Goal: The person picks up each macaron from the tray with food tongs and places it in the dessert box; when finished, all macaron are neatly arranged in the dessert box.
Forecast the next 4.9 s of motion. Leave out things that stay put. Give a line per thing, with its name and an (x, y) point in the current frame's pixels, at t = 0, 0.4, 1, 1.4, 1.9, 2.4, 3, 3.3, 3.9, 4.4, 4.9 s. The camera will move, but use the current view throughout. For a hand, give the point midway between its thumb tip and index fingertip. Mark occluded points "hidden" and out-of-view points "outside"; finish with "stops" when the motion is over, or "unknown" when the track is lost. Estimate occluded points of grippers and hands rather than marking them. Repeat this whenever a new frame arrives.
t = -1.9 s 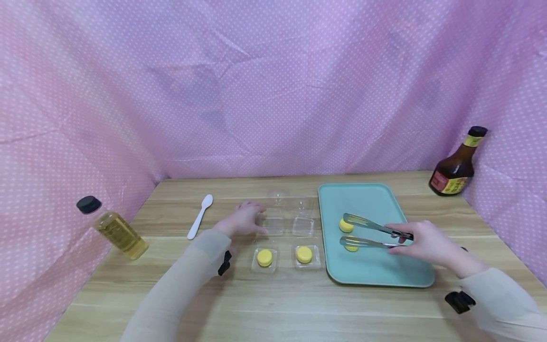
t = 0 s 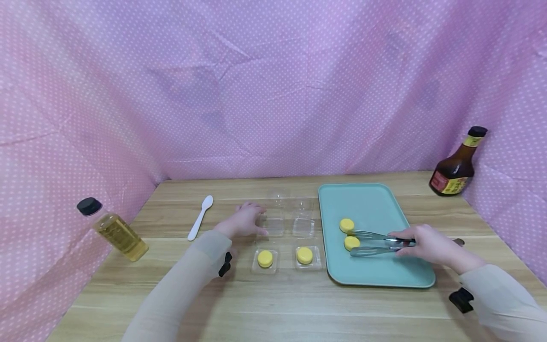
metal food tongs: (398, 244) (398, 243) (397, 243) (393, 239) (385, 234) (366, 225) (344, 219) (335, 218) (324, 218) (318, 217) (312, 218)
yellow macaron: (352, 243) (352, 244) (350, 244) (346, 241) (339, 233) (321, 223) (302, 219) (293, 219) (284, 219) (279, 218) (275, 219)
right hand: (393, 247) (392, 247) (390, 246) (388, 241) (379, 236) (362, 226) (338, 221) (328, 220) (316, 221) (310, 220) (304, 220)

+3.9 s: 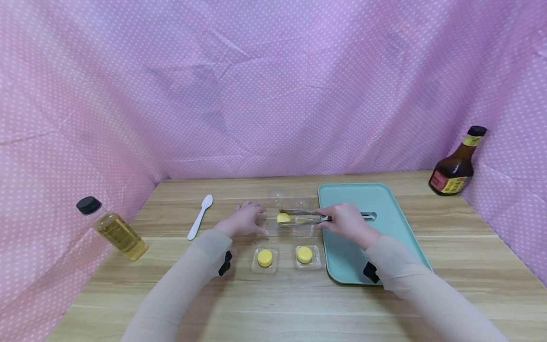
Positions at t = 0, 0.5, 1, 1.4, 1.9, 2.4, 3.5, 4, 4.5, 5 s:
metal food tongs: (323, 218) (317, 217) (312, 218) (311, 217) (311, 217) (315, 216) (340, 218) (368, 221) (381, 225) (387, 227)
left hand: (265, 223) (265, 223) (266, 224) (266, 223) (265, 223) (265, 221) (275, 216) (283, 216) (291, 216) (296, 218)
right hand: (315, 220) (309, 219) (304, 219) (302, 219) (302, 219) (307, 218) (335, 219) (362, 222) (376, 227) (381, 228)

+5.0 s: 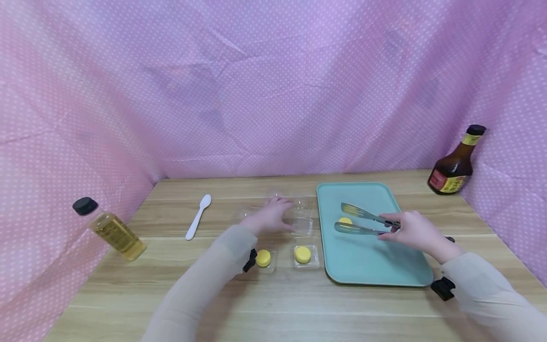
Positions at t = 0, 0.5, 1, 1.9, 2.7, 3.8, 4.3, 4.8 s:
metal food tongs: (385, 227) (387, 229) (388, 229) (389, 230) (389, 227) (377, 222) (370, 219) (360, 217)
yellow macaron: (345, 224) (345, 224) (345, 224) (345, 224) (345, 224) (333, 218) (325, 216) (316, 214)
right hand: (380, 228) (380, 230) (383, 230) (383, 233) (383, 229) (370, 222) (363, 220) (353, 218)

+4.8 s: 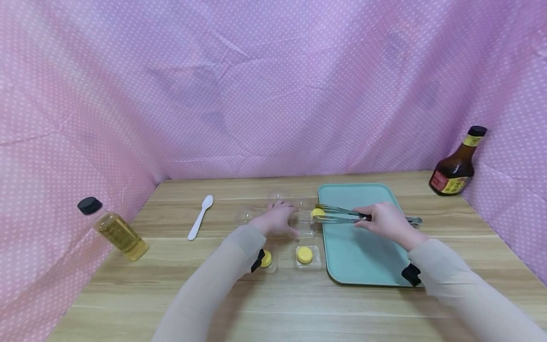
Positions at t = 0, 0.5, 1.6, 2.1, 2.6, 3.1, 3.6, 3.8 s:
metal food tongs: (362, 218) (352, 217) (344, 218) (344, 218) (348, 218) (352, 218) (357, 217) (363, 217)
yellow macaron: (318, 215) (310, 216) (304, 220) stops
right hand: (354, 219) (344, 219) (337, 220) (337, 220) (342, 220) (345, 219) (349, 215) (355, 214)

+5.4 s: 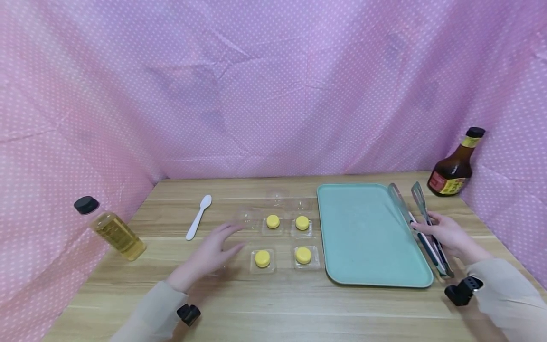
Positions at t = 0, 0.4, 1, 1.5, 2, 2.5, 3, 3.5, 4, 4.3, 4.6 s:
left hand: (240, 237) (221, 242) (209, 252) (209, 254) (210, 256) (215, 259) (218, 263) (217, 266) (216, 266) (216, 264) (216, 253)

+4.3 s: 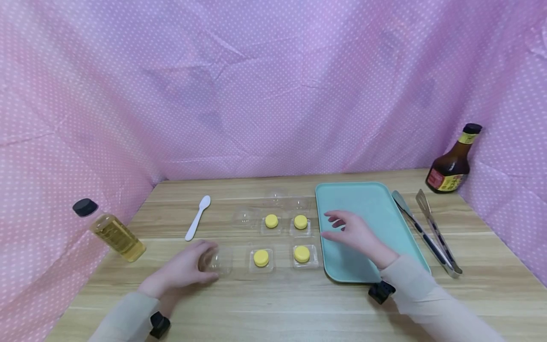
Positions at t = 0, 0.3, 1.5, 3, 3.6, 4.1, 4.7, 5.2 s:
clear plastic dome lid: (219, 259) (221, 253) (272, 242) (302, 248) stops
left hand: (215, 264) (215, 253) (272, 240) (295, 250) (298, 255) stops
right hand: (323, 225) (313, 233) (298, 241) (307, 250) (309, 254) stops

